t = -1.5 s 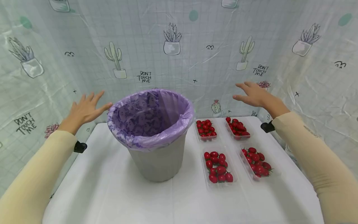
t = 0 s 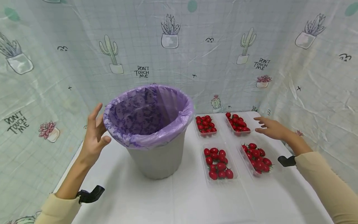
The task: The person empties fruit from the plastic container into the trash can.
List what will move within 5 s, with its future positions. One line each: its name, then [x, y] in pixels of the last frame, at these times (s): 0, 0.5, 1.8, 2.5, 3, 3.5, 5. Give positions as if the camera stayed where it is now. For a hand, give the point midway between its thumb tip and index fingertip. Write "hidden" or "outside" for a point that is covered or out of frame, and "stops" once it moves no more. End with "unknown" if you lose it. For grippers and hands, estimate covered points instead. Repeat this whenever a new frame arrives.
clear plastic container of cherry tomatoes: [256, 159] [256, 159] [253, 159] [252, 158] [252, 154] [254, 148] [226, 102]
left hand: [104, 119] [113, 123] [117, 121] [117, 122] [117, 122] [117, 123] [116, 126]
right hand: [254, 125] [260, 132] [258, 143] [258, 144] [262, 138] [262, 133] [235, 82]

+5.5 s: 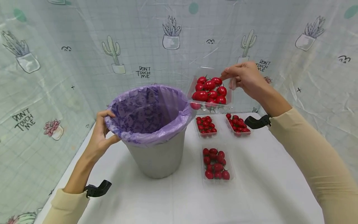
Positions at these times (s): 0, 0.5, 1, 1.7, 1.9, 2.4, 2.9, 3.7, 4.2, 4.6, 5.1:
clear plastic container of cherry tomatoes: [210, 90] [194, 82] [179, 79] [163, 80] stops
right hand: [223, 72] [210, 66] [197, 65] [184, 65] [183, 65] stops

